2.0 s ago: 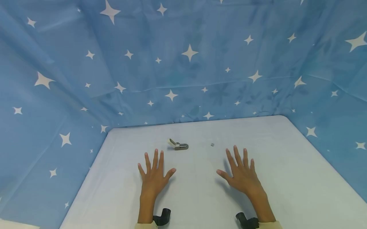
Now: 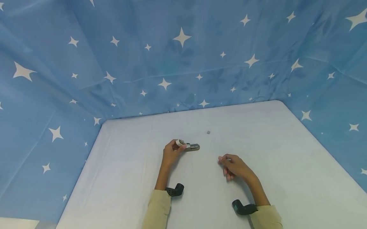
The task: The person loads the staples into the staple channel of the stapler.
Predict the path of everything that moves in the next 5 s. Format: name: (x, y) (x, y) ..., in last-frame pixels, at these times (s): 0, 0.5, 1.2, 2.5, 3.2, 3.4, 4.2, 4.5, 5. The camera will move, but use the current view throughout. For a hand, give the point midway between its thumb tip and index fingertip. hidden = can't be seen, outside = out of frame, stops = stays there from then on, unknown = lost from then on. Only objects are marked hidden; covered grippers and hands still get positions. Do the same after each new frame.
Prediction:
small strip of staples: (208, 132) (208, 132) (208, 132) (208, 132) (208, 133) (209, 133) (205, 134) (204, 134) (198, 141)
right hand: (223, 162) (222, 162) (222, 161) (213, 134) (213, 133) (213, 133) (209, 133) (208, 134) (202, 142)

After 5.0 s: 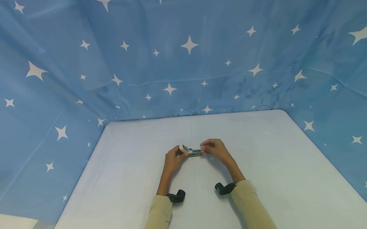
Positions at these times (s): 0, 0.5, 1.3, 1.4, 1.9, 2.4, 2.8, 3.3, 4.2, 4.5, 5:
small strip of staples: (201, 146) (195, 149) (194, 150) (194, 150) (196, 150) (194, 150) (194, 150) hidden hidden hidden hidden
right hand: (204, 147) (198, 152) (198, 151) (198, 151) (199, 150) (198, 151) (199, 150) (200, 150) (200, 153) (201, 153) (200, 150)

